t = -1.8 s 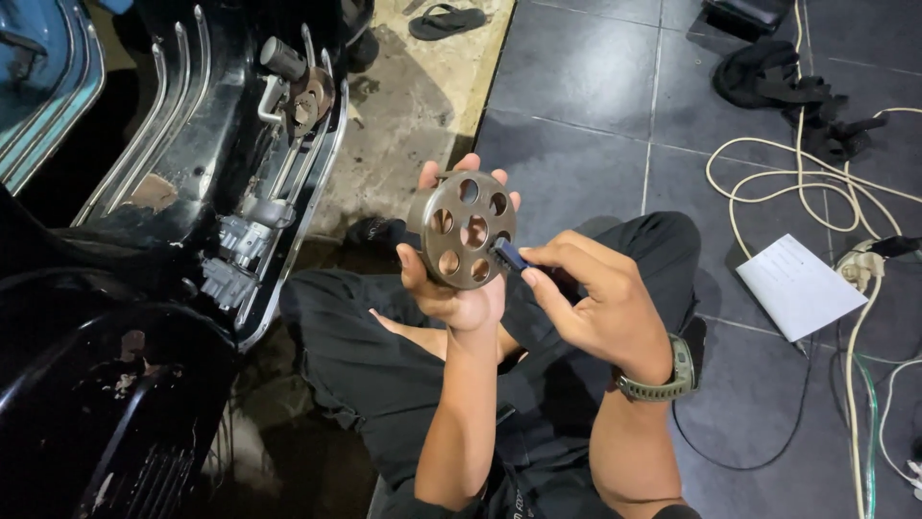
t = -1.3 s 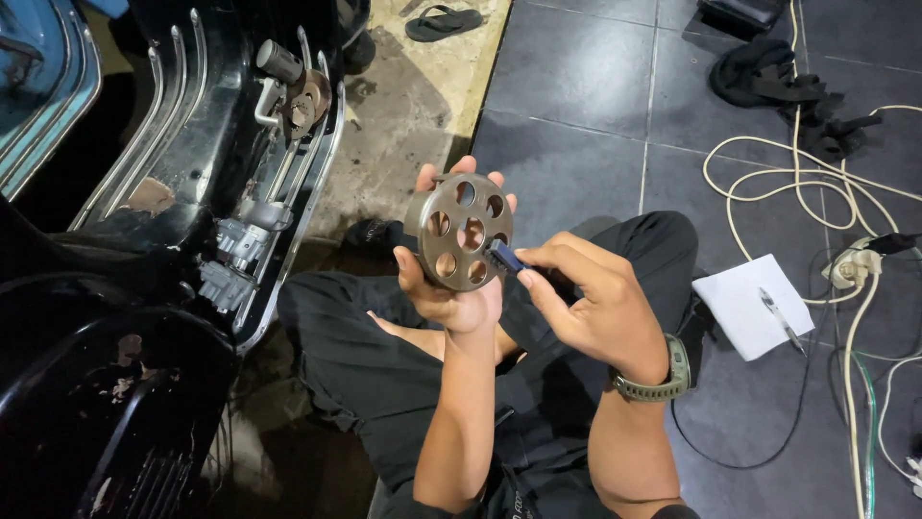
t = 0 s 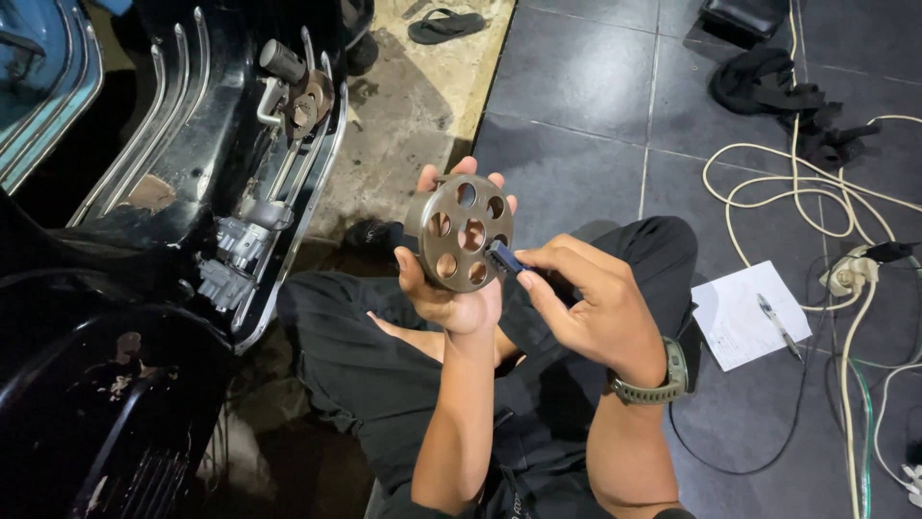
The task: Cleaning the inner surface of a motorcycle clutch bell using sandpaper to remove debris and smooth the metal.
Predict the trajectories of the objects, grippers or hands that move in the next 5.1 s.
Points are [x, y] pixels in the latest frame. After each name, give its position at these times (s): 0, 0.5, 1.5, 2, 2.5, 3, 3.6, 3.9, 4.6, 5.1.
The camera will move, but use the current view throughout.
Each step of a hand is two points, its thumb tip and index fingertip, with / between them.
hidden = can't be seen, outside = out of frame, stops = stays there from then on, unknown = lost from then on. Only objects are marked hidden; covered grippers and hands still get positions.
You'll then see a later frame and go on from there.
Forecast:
right hand: [526, 272]/[512, 261] [525, 273]/[510, 259] [521, 279]/[502, 265] [523, 279]/[507, 261] [520, 282]/[504, 267] stops

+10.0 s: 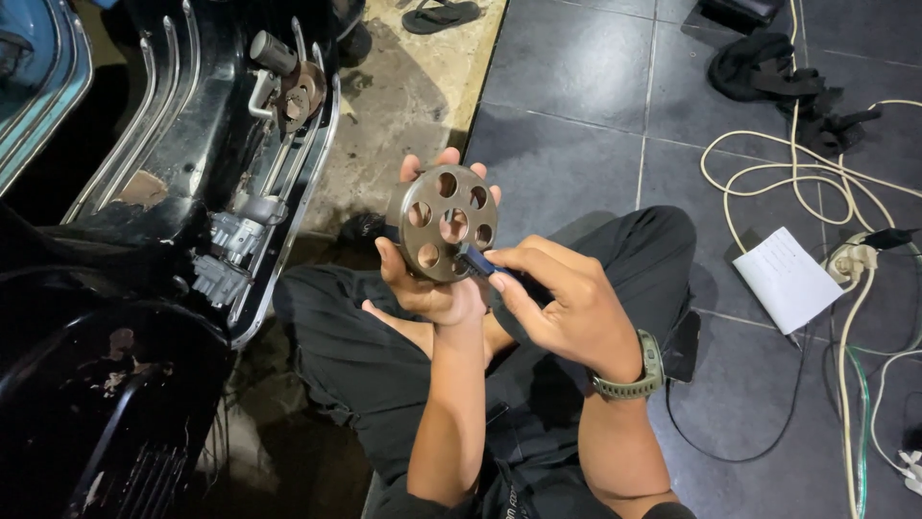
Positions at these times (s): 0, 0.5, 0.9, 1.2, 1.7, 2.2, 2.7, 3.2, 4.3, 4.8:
small blue-handled brush: [496, 272] [493, 273] [487, 274] [483, 274] [487, 274] [487, 275] [489, 275] [487, 274] [481, 276] [477, 279]

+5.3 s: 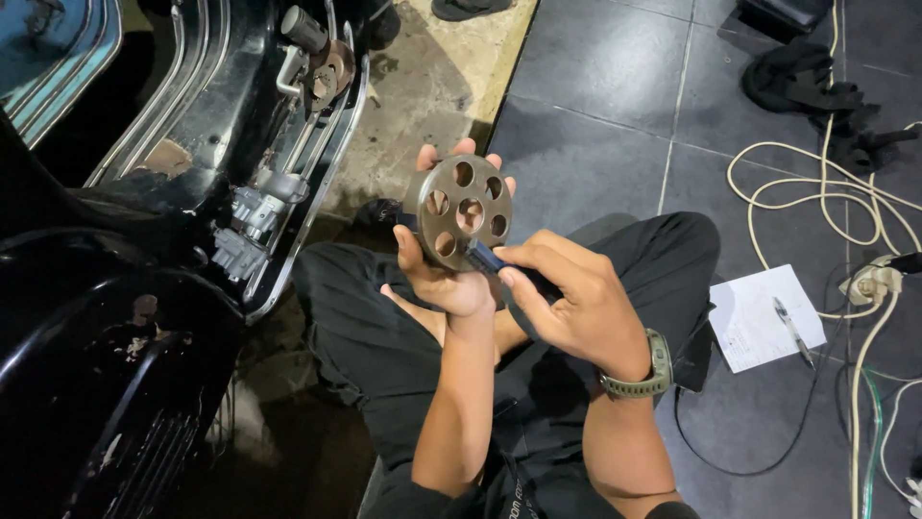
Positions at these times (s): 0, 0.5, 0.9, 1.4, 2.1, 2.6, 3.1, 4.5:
left hand: [389, 228]/[422, 150] [391, 227]/[423, 151] [390, 228]/[421, 152] [392, 229]/[424, 153] [392, 231]/[424, 154] [397, 229]/[425, 155] [394, 229]/[425, 155] [391, 235]/[422, 170]

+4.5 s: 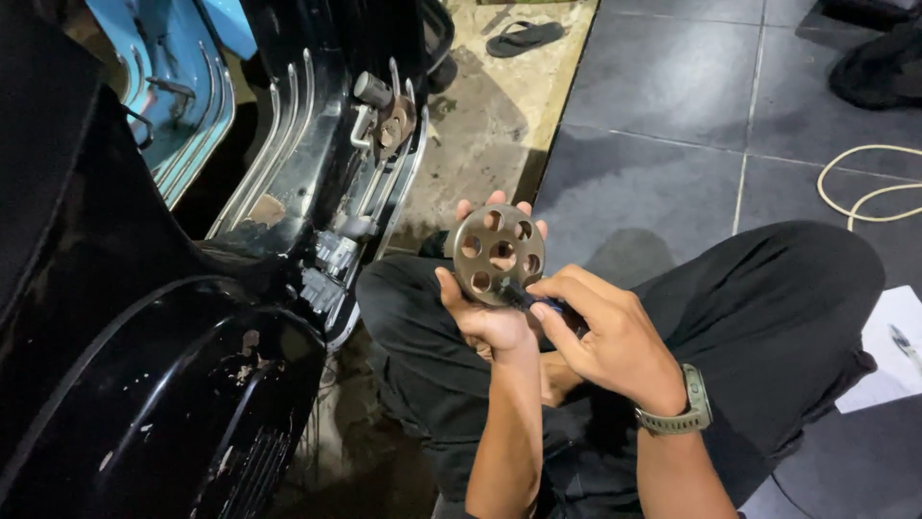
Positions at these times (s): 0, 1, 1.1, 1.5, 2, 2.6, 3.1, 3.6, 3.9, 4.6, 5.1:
round metal clutch bell with holes: [497, 254] [498, 256] [503, 252] [505, 252] [506, 251] [510, 254] [517, 256] [519, 260] [513, 261] [507, 259] [505, 262]
small blue-handled brush: [547, 306] [557, 295] [562, 285] [551, 289] [559, 280] [568, 280] [571, 282] [573, 277] [567, 274] [553, 276] [554, 277]
left hand: [433, 271]/[460, 209] [433, 270]/[464, 203] [439, 265]/[470, 197] [441, 262]/[475, 194] [446, 260]/[482, 194] [449, 264]/[486, 197] [458, 266]/[495, 198] [461, 270]/[497, 203] [453, 270]/[489, 204] [449, 270]/[479, 206] [447, 273]/[478, 208]
right hand: [539, 307]/[527, 295] [526, 305]/[516, 299] [535, 293]/[524, 288] [517, 301]/[508, 299] [527, 290]/[516, 285] [528, 293]/[520, 289] [532, 301]/[523, 297] [539, 295]/[528, 293] [535, 291]/[526, 292] [526, 291]/[515, 291] [527, 290]/[517, 292]

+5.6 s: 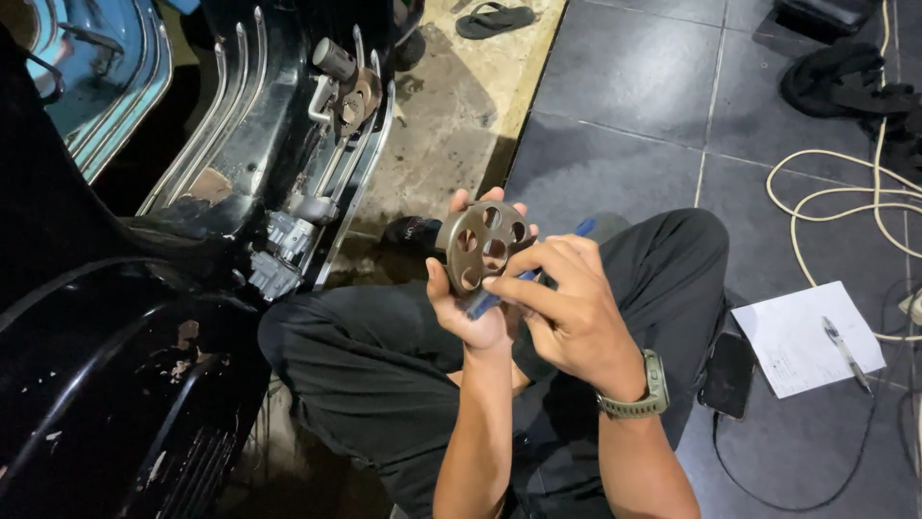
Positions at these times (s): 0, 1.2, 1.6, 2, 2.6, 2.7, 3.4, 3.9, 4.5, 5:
small blue-handled brush: [527, 274] [536, 265] [529, 269] [537, 266] [530, 270] [544, 264] [541, 263] [531, 272] [530, 273] [551, 260]
right hand: [504, 286]/[491, 292] [509, 279]/[497, 280] [507, 281]/[490, 283] [508, 278]/[495, 278] [503, 283]/[494, 283] [509, 276]/[497, 277] [512, 274]/[499, 275] [500, 287]/[489, 286] [500, 290]/[487, 289] [520, 271]/[504, 273]

